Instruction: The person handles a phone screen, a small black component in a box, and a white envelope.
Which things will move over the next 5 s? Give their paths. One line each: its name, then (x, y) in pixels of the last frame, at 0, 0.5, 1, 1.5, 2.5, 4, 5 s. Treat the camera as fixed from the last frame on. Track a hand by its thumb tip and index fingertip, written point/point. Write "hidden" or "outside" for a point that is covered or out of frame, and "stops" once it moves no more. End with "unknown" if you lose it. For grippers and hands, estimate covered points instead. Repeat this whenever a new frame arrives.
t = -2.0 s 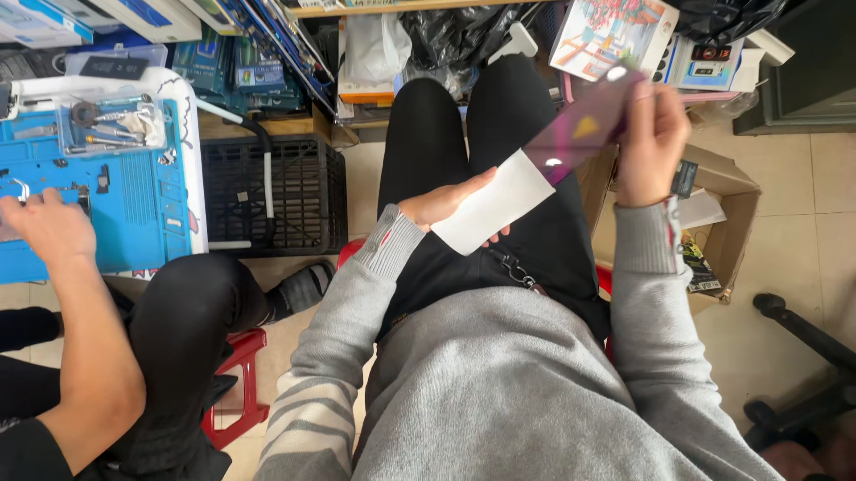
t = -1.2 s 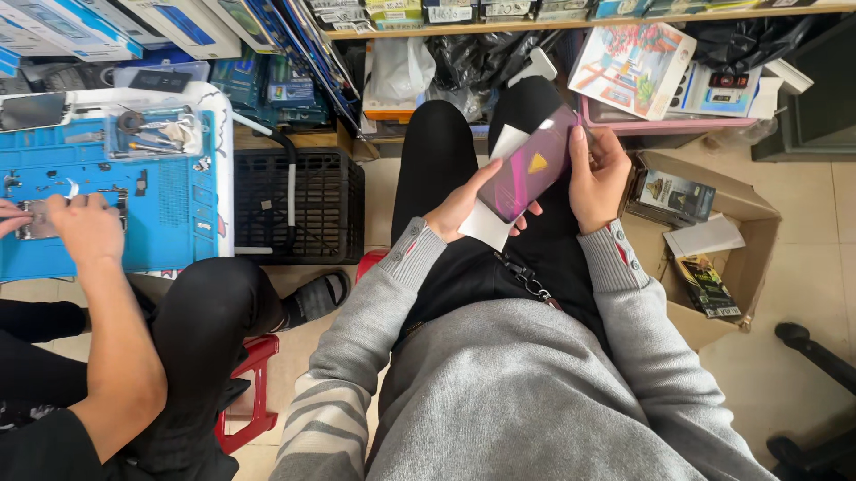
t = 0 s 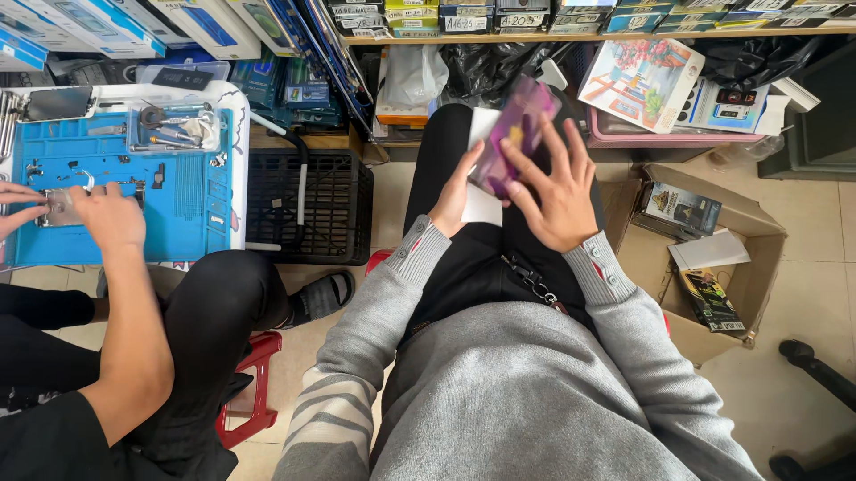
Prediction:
purple phone screen protector: (515, 136) (518, 146) (517, 145) (523, 156) (519, 149) (580, 134) (601, 124)
white envelope: (481, 180) (481, 183) (477, 185) (481, 189) (477, 194) (501, 173) (509, 177)
left hand: (486, 144)/(507, 160) (485, 139)/(520, 175) (479, 143)/(523, 164) (488, 152)/(529, 170) (484, 143)/(521, 168) (516, 167)/(511, 184) (518, 175)/(518, 170)
right hand: (510, 184)/(503, 144) (556, 155)/(554, 113) (573, 151)/(569, 108) (575, 153)/(580, 106) (558, 158)/(550, 120) (594, 140)/(595, 150) (602, 139)/(615, 124)

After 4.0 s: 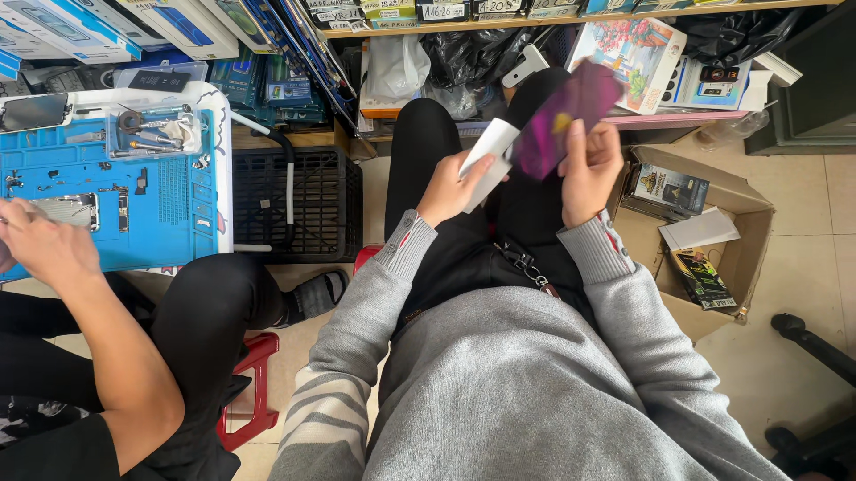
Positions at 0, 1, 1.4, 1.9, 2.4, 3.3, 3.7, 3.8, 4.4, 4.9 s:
purple phone screen protector: (564, 120) (584, 109) (585, 108) (569, 113) (547, 118) (519, 133) hidden hidden hidden hidden
white envelope: (487, 163) (495, 167) (493, 165) (493, 167) (488, 169) (484, 181) (488, 179) (487, 179) (626, 112) (702, 251)
left hand: (501, 157)/(497, 173) (503, 164)/(504, 160) (493, 159)/(495, 163) (494, 159)/(496, 165) (490, 149)/(501, 149) (488, 156)/(498, 159) (484, 153)/(493, 154) (484, 157)/(491, 152) (609, 107)/(610, 109) (648, 154)/(670, 140)
right hand: (578, 126)/(580, 136) (586, 125)/(599, 108) (592, 121)/(603, 103) (573, 129)/(577, 114) (543, 142)/(551, 118) (521, 152)/(533, 128) (505, 166)/(514, 132) (503, 167)/(513, 132) (612, 139)/(615, 122) (701, 255)/(701, 260)

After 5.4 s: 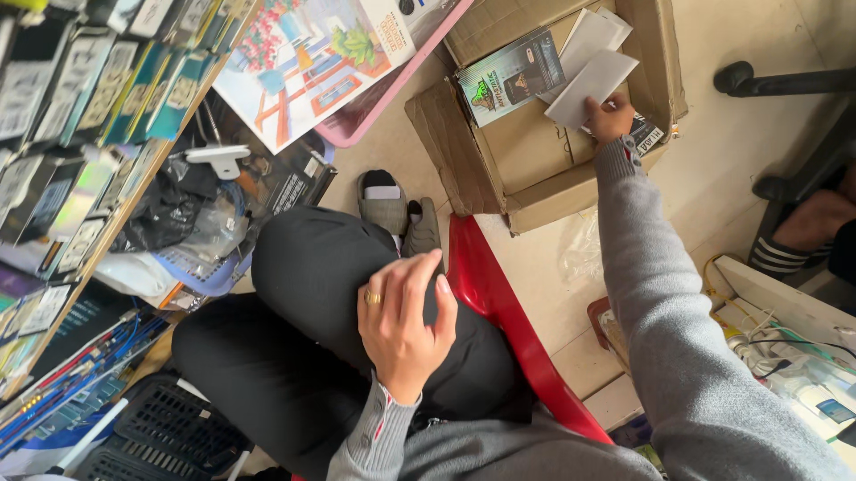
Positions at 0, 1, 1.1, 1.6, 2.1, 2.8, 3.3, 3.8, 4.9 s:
white envelope: (591, 90) (584, 57) (583, 47) (593, 61) (606, 68) (365, 266) (213, 408) (220, 369) (181, 406)
stack of white envelopes: (588, 40) (599, 43) (597, 38) (596, 57) (605, 67) (350, 290) (198, 431) (207, 388) (159, 436)
left hand: (441, 276)/(440, 250) (455, 264)/(446, 241) (457, 266)/(446, 242) (459, 261)/(449, 235) (464, 255)/(460, 235) (239, 368)/(272, 311) (126, 426)/(100, 380) (148, 380)/(131, 352) (115, 439)/(97, 390)
right hand: (588, 95)/(597, 95) (578, 70)/(610, 62) (571, 65)/(591, 59) (581, 80)/(591, 76) (592, 81)/(597, 81) (364, 288)/(380, 250) (211, 392)/(225, 383) (229, 341)/(245, 339) (215, 401)/(228, 403)

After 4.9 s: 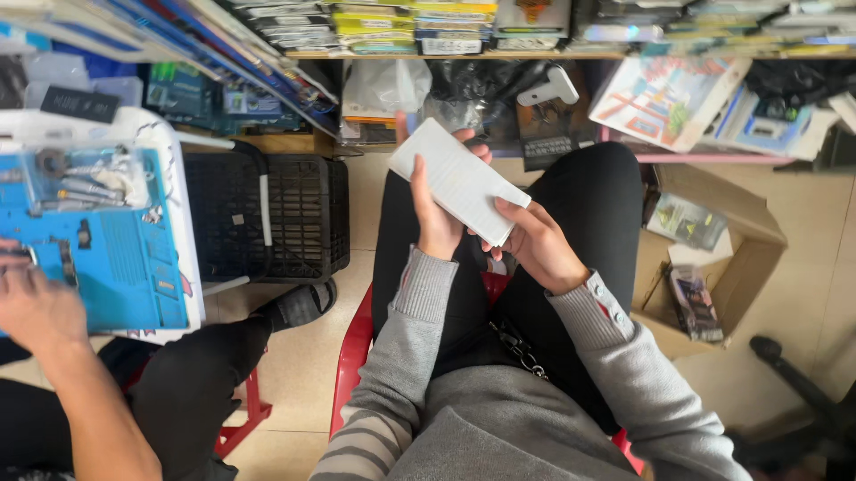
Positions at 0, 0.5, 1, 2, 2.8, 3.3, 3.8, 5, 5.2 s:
white envelope: (459, 182) (488, 193) (627, 264) (676, 283) (507, 279) (500, 290) (491, 375) (604, 387) (636, 383)
stack of white envelopes: (459, 182) (488, 193) (627, 264) (676, 283) (507, 279) (500, 290) (491, 375) (604, 387) (636, 383)
black screen protector box: (695, 302) (695, 302) (674, 303) (685, 307) (690, 314) (700, 325) (636, 372) (593, 374) (615, 367)
left hand: (416, 155)/(398, 118) (462, 164)/(490, 139) (635, 285)/(611, 211) (662, 319)/(684, 240) (474, 237)/(495, 186) (454, 254)/(485, 205) (454, 377)/(448, 271) (633, 431)/(648, 375) (632, 440)/(662, 339)
right hand: (499, 199)/(477, 211) (669, 219)/(628, 219) (663, 327)/(675, 340) (692, 324)/(697, 332) unknown

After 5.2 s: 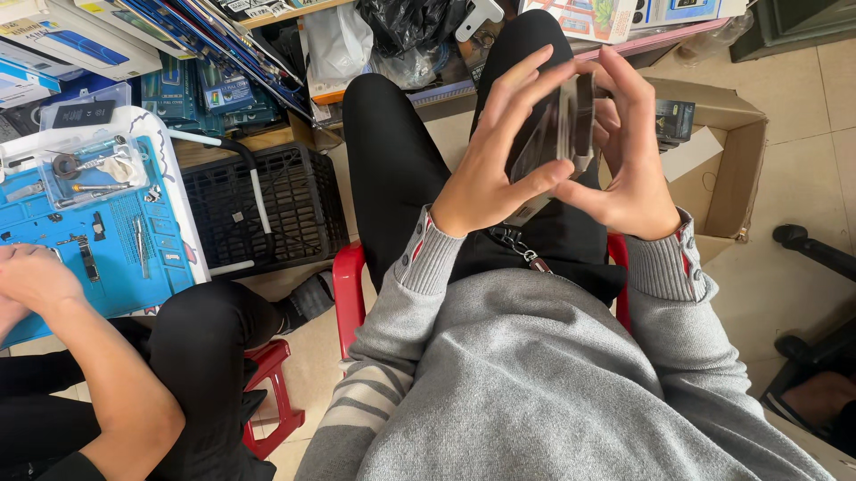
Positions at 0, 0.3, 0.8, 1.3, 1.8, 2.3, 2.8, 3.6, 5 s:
white envelope: (564, 123) (615, 112) (594, 107) (576, 103) hidden hidden hidden hidden hidden
stack of white envelopes: (564, 123) (615, 112) (594, 107) (576, 103) hidden hidden hidden hidden hidden
black screen protector box: (556, 140) (584, 129) (582, 114) (565, 143) (570, 146) (566, 152) (562, 155) (559, 153) (570, 142)
left hand: (570, 163)/(569, 69) (582, 211)/(572, 77) (595, 213)/(539, 59) (573, 148)/(529, 76) (544, 128)/(550, 113) (540, 120)/(549, 106) (542, 118)/(558, 105) (544, 116)/(544, 112) (548, 128)/(545, 113)
right hand: (548, 172)/(605, 57) (582, 168)/(646, 83) (634, 119)/(650, 72) (638, 93)/(629, 70) (635, 91)/(635, 79) (627, 106)/(628, 103) (586, 111)/(596, 104) (562, 123)/(595, 96) (574, 117)/(611, 97)

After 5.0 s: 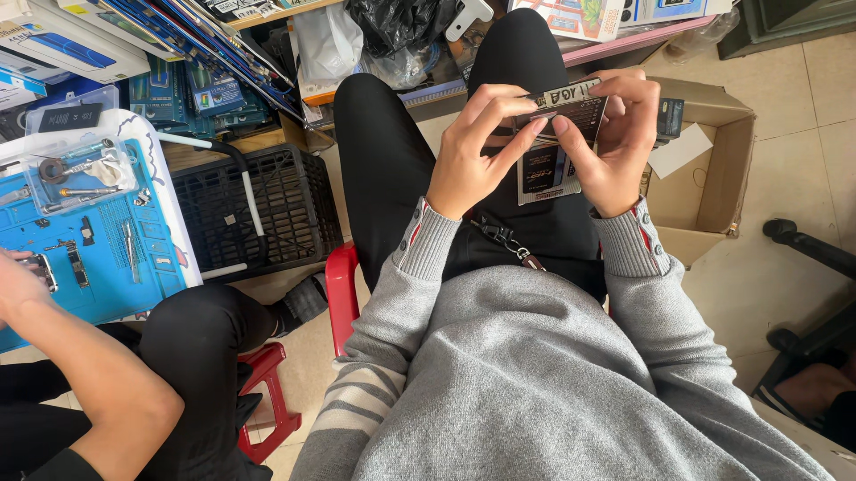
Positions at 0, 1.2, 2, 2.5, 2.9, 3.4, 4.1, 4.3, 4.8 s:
black screen protector box: (556, 139) (634, 43) (653, 112) stops
glossy labelled screen protector package: hidden hidden hidden hidden hidden hidden outside outside (401, 112)
left hand: (538, 126)/(535, 112) (542, 128)/(527, 96) (554, 163)/(547, 133) (559, 153)/(553, 123) (510, 112)/(491, 78) (492, 107)/(474, 77) (482, 105)/(476, 84) (484, 104)/(480, 84) (371, 107)/(423, 84)
right hand: (563, 115)/(599, 94) (671, 81)/(669, 74) (681, 138)/(695, 153) (670, 128)/(677, 126) outside outside outside outside (426, 150)/(420, 118)

